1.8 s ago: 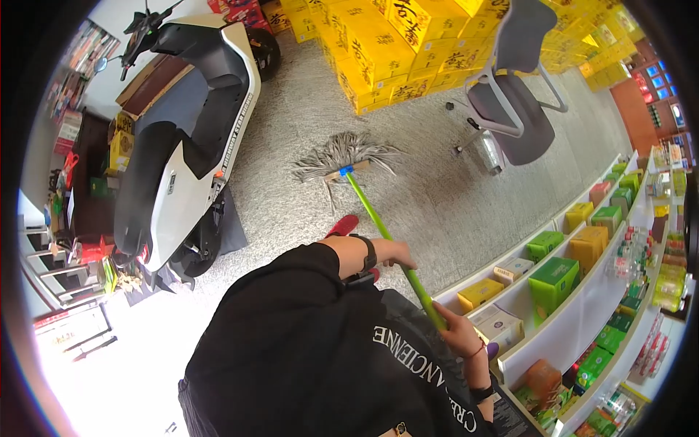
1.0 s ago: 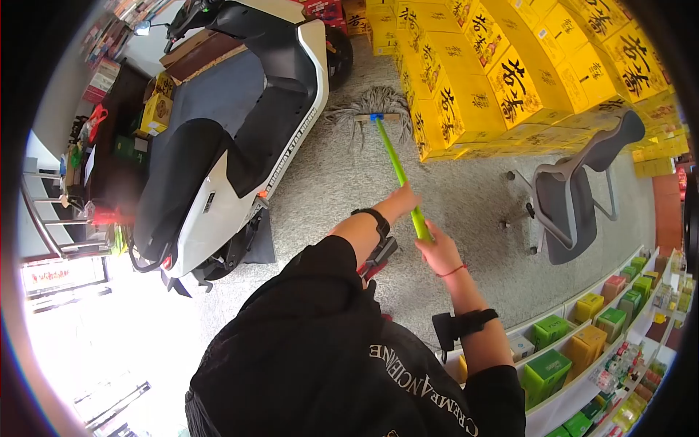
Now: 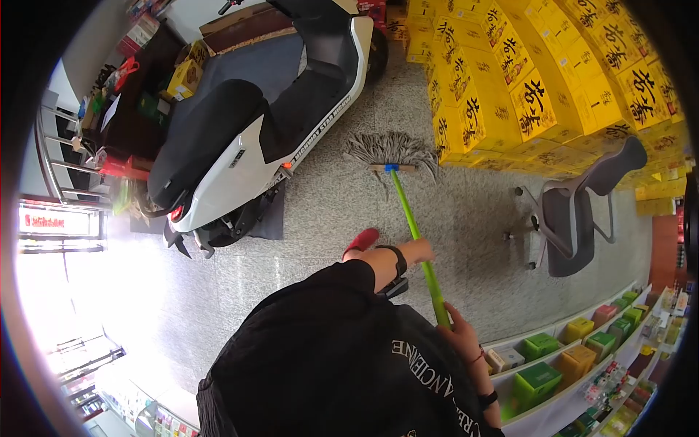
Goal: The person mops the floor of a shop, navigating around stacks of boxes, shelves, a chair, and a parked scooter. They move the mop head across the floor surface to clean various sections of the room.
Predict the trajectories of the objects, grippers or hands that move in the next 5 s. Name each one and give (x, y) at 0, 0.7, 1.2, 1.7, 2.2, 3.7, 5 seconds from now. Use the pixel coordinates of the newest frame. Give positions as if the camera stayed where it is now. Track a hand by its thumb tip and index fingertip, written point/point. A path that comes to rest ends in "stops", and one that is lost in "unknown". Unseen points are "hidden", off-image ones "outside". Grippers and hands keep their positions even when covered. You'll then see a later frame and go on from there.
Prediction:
string mop with green handle: (408, 215) (406, 91) (400, 105) (384, 202) (378, 171) (305, 262) (309, 224)
left hand: (434, 259)/(421, 254) (426, 132)/(415, 130) (416, 158)/(408, 150) (407, 259)/(397, 250) (394, 226)/(388, 218) (308, 305)/(305, 296) (316, 258)/(317, 244)
right hand: (440, 328)/(449, 303) (420, 147)/(428, 140) (404, 178)/(416, 164) (397, 318)/(410, 294) (380, 274)/(396, 256) (263, 374)/(282, 361) (270, 314)/(288, 302)

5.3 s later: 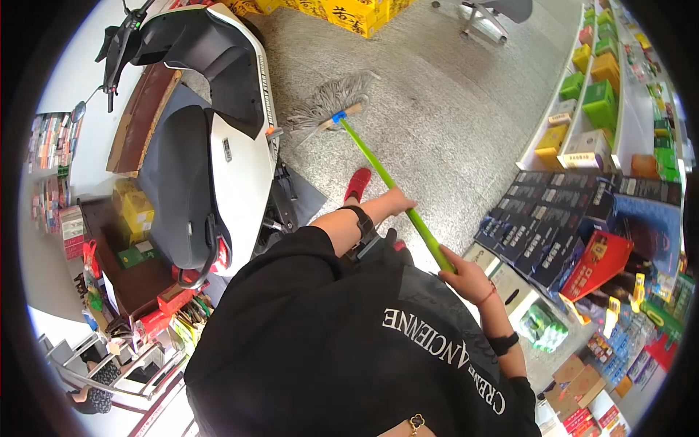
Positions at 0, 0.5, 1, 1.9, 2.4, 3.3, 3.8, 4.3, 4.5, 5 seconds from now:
string mop with green handle: (377, 166) (404, 211) (355, 123) (413, 288) (419, 267) (442, 257) (448, 341) (474, 312) (495, 283) (492, 298)
left hand: (415, 203)/(400, 200) (441, 254)/(428, 245) (379, 151)/(372, 155) (434, 329)/(425, 320) (437, 303)/(425, 299) (446, 299)/(435, 295) (442, 374)/(437, 363) (466, 340)/(457, 333) (487, 307)/(477, 300) (481, 326)/(478, 303)
right hand: (441, 274)/(445, 248) (468, 329)/(471, 307) (398, 208)/(402, 187) (438, 392)/(446, 374) (441, 377)/(449, 360) (444, 365)/(453, 349) (432, 424)/(442, 413) (456, 395)/(464, 383) (476, 362)/(484, 351) (468, 377)/(478, 362)

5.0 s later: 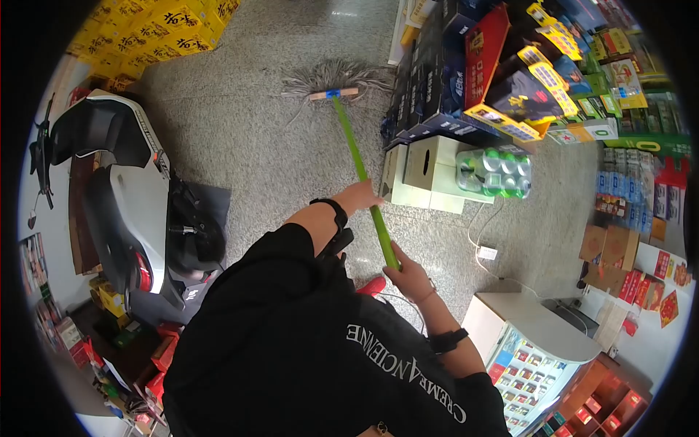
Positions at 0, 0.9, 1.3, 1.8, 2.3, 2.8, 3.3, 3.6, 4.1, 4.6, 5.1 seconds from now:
string mop with green handle: (355, 155) (376, 328) (299, 309) (346, 355) (426, 399) (481, 362) (513, 330) (528, 336) (544, 300) (563, 233) (561, 240)
left hand: (382, 203)/(366, 182) (401, 335)/(404, 327) (319, 307)/(313, 296) (364, 352)/(358, 344) (431, 408)/(423, 405) (481, 375)/(475, 371) (512, 350)/(504, 343) (529, 353)/(520, 342) (541, 310)/(535, 304) (558, 251)/(548, 240) (551, 266)/(544, 261)
right hand: (386, 270)/(395, 245) (454, 405)/(451, 388) (355, 385)/(351, 366) (392, 417)/(393, 402) outside (481, 423)/(487, 413) (514, 397)/(517, 388) (531, 395)/(535, 385) (543, 355)/(545, 345) (566, 288)/(566, 279) (563, 303)/(563, 293)

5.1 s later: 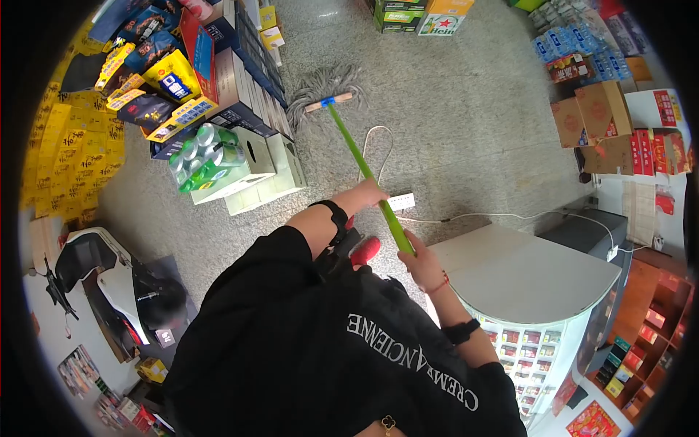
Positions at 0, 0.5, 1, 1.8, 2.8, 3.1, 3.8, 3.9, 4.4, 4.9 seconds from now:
string mop with green handle: (357, 155) (400, 177) (359, 51) (355, 92) outside outside (341, 1) outside outside outside
left hand: (388, 196)/(378, 194) (427, 224)/(417, 221) (380, 89)/(371, 90) (380, 141)/(368, 132) (347, 9)/(336, 14) (350, 15)/(343, 21) (375, 23)/(364, 33) (367, 11)/(357, 20) outside outside
right hand: (401, 254)/(407, 233) (447, 285)/(451, 264) (386, 109)/(392, 101) (387, 176)/(394, 153) (346, 5)/(352, 5) (352, 17)/(359, 16) (402, 3)/(403, 2) outside outside outside

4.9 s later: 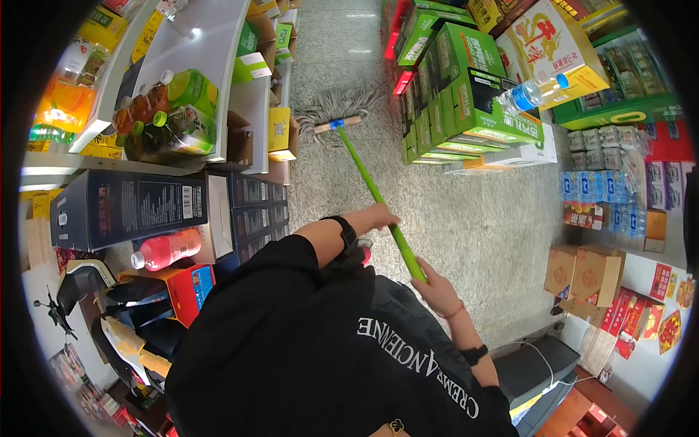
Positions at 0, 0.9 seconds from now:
string mop with green handle: (366, 177) (366, 87)
left hand: (399, 221)/(385, 222) (396, 127)/(382, 131)
right hand: (414, 282)/(420, 261) (408, 157)/(413, 146)

